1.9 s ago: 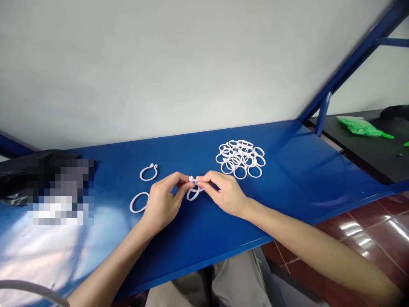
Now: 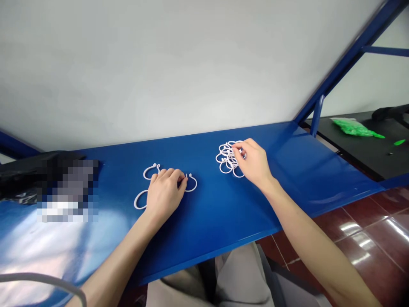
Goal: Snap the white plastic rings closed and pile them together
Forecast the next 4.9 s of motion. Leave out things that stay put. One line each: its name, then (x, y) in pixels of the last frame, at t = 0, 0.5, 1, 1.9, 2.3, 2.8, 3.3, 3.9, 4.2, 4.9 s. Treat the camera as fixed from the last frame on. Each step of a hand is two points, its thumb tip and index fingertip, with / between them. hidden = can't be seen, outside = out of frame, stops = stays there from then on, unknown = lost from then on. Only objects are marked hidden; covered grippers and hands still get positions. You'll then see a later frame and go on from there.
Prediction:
white plastic ring: (190, 183) (198, 180) (197, 186) (243, 150) hidden hidden hidden hidden hidden hidden
white plastic ring: (151, 172) (151, 172) (151, 172) (154, 174) (176, 173) (196, 181) (209, 173) hidden hidden hidden
white plastic ring: (143, 200) (143, 200) (143, 200) (143, 200) (143, 200) (143, 200) (149, 196) (155, 192) (181, 183) (195, 184)
left hand: (184, 177)/(182, 182) (193, 175)/(191, 176) (193, 180)/(194, 182) (154, 169)/(154, 165) (170, 168)/(168, 171) (193, 177)/(192, 177) (184, 178)/(187, 175) (156, 184)/(155, 187) (176, 180)/(170, 185) (190, 183)/(191, 185)
right hand: (234, 148)/(230, 149) (202, 177)/(200, 177) (201, 184)/(196, 188) (241, 141)/(238, 144) (201, 175)/(199, 166) (199, 178)/(198, 181) (209, 169)/(203, 168) (222, 158)/(220, 158) (210, 167)/(210, 165) (198, 185)/(197, 189)

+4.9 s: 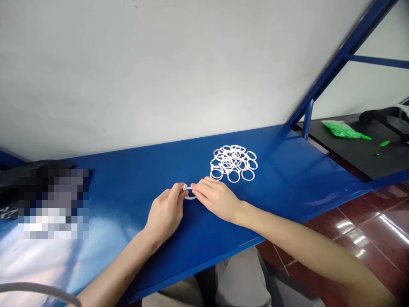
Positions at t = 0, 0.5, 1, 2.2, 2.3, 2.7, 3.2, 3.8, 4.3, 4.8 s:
white plastic ring: (217, 173) (217, 173) (217, 173) (217, 173) (217, 173) (217, 173) (217, 173) (217, 173) (217, 174) (195, 184)
left hand: (184, 190)/(186, 191) (184, 190)/(187, 189) (187, 190)/(192, 191) (182, 188)/(186, 186) (183, 188)/(186, 187) (180, 187)/(183, 184) (177, 187)/(181, 182) (175, 187)/(178, 182) stops
right hand: (193, 192)/(192, 196) (196, 190)/(192, 193) (196, 192)/(193, 194) (216, 151)/(216, 155) (216, 152)/(217, 155) (212, 164)/(211, 165) (204, 192)/(203, 194) (205, 190)/(203, 193) (222, 181)/(218, 177) (197, 191)/(196, 189)

